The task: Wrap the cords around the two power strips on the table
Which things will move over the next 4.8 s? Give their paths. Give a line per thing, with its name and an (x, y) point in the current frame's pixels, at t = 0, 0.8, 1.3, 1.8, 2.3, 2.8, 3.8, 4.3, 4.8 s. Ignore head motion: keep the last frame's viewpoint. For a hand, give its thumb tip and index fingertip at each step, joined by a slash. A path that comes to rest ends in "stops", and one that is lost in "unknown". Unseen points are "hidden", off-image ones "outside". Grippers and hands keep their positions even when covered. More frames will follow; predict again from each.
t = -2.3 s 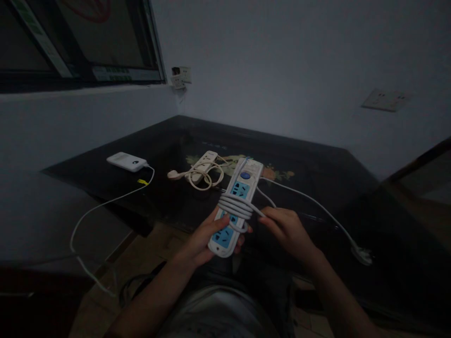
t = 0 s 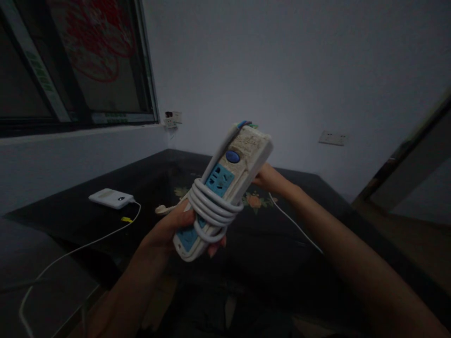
white power strip with blue sockets and cord: (221, 191) (249, 199) (229, 193) (238, 203) (230, 219) (229, 237) (242, 270) (257, 291) (237, 246)
left hand: (198, 213)/(226, 212) (239, 217)/(234, 199) (225, 210)/(222, 200) (235, 224)/(232, 211) (227, 230)/(231, 233) (213, 253)/(233, 259) (212, 284)/(227, 288) (241, 324)/(239, 298) (233, 268)/(227, 253)

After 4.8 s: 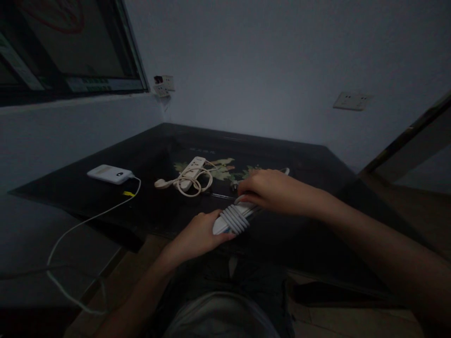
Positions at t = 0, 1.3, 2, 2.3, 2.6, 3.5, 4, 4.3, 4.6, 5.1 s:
white power strip with blue sockets and cord: (237, 215) (235, 213) (234, 213) (235, 213) (234, 211) (226, 214) (230, 218) (243, 237) (260, 253) (249, 213)
left hand: (233, 235)/(227, 222) (234, 231)/(228, 198) (232, 227)/(221, 191) (231, 228)/(227, 199) (228, 225)/(235, 224) (212, 227)/(229, 232) (217, 234)/(232, 234) (215, 262)/(246, 242) (240, 289)/(253, 254) (245, 230)/(239, 215)
right hand: (242, 198)/(244, 201) (246, 206)/(233, 200) (245, 211)/(233, 202) (251, 208)/(240, 204) (256, 210)/(244, 204) (262, 215)/(258, 219) (272, 220)/(265, 223) (256, 224)/(252, 228) (255, 218)/(258, 214) (251, 193)/(248, 193)

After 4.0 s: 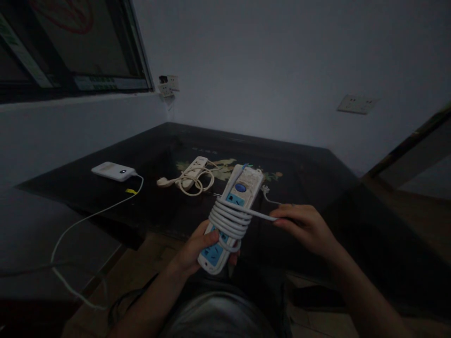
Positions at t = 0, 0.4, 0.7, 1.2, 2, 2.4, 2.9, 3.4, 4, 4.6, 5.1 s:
white power strip with blue sockets and cord: (231, 218) (244, 238) (260, 255) (250, 214) (238, 202) (243, 217) (228, 211) (260, 252) (257, 253) (256, 243) (253, 243)
left hand: (219, 233)/(233, 234) (216, 261)/(247, 242) (240, 289)/(254, 255) (246, 231)/(240, 216) (237, 220)/(236, 209) (234, 231)/(242, 228) (211, 219)/(231, 229) (236, 276)/(253, 255) (249, 275)/(255, 251) (248, 265)/(248, 245) (251, 262)/(252, 243)
right hand: (273, 222)/(266, 224) (257, 225)/(253, 229) (256, 219)/(259, 215) (253, 194)/(250, 194) (262, 208)/(242, 196) (270, 212)/(245, 199) (272, 216)/(267, 217) unknown

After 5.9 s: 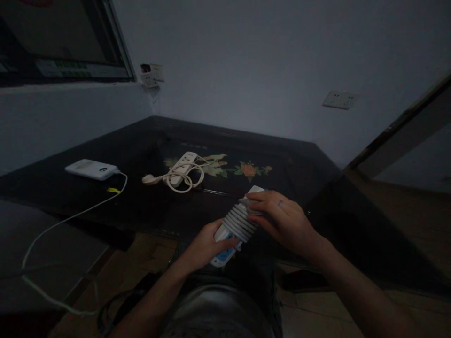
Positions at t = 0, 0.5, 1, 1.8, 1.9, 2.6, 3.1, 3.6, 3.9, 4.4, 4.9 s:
white power strip with blue sockets and cord: (239, 224) (240, 209) (241, 214) (245, 221) (245, 221) (245, 221) (238, 204) (238, 209) (240, 218) (239, 219) (233, 204)
left hand: (240, 240)/(238, 227) (238, 232)/(235, 221) (241, 231)/(237, 214) (243, 224)/(244, 224) (243, 224)/(245, 224) (245, 225)/(244, 221) (239, 224)/(231, 201) (235, 226)/(230, 200) (232, 232)/(234, 207) (230, 231)/(237, 211) (236, 224)/(233, 205)
right hand: (251, 218)/(247, 212) (231, 218)/(231, 219) (254, 207)/(257, 205) (257, 191)/(262, 196) (257, 192)/(261, 197) (256, 193)/(258, 196) (253, 198)/(249, 195) (247, 197)/(243, 190) (237, 191)/(227, 193) (228, 191)/(218, 198) (236, 196)/(233, 189)

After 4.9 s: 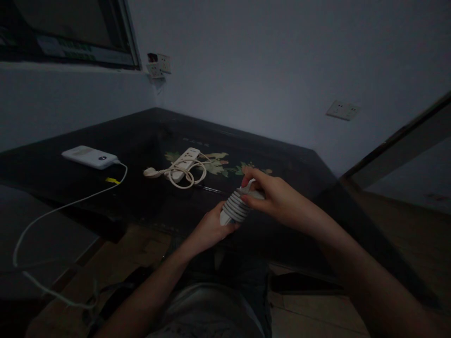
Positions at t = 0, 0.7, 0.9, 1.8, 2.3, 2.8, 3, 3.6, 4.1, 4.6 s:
white power strip with blue sockets and cord: (237, 205) (243, 211) (245, 212) (247, 213) (248, 212) (248, 213) (247, 213) (248, 218) (251, 225) (250, 225)
left hand: (238, 224)/(236, 205) (246, 223)/(244, 218) (247, 222)/(245, 220) (254, 223)/(248, 221) (254, 222)/(246, 208) (252, 229)/(241, 202) (251, 228)/(241, 201) (250, 229)/(239, 205) (249, 235)/(246, 215) (248, 234)/(244, 213)
right hand: (243, 197)/(241, 190) (253, 185)/(252, 185) (254, 183)/(253, 184) (260, 185)/(259, 190) (262, 192)/(258, 196) (256, 198)/(251, 193) (258, 198)/(249, 194) (269, 201)/(262, 195) (266, 207)/(259, 197) (268, 209)/(259, 199)

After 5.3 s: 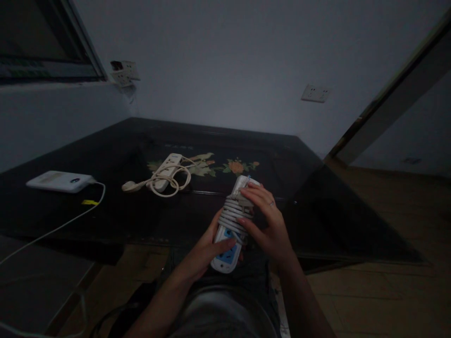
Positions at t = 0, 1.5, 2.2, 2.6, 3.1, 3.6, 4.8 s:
white power strip with blue sockets and cord: (235, 222) (239, 219) (232, 221) (232, 215) (231, 212) (228, 213) (266, 197)
left hand: (236, 239)/(227, 209) (244, 255)/(233, 207) (227, 218)/(233, 212) (229, 219)/(229, 209) (226, 221)/(228, 208) (230, 221)/(226, 212) (229, 213)/(232, 206)
right hand: (240, 217)/(241, 192) (238, 232)/(254, 201) (230, 232)/(245, 203) (223, 242)/(246, 208) (223, 243)/(246, 207) (224, 241)/(243, 209) (262, 215)/(280, 192)

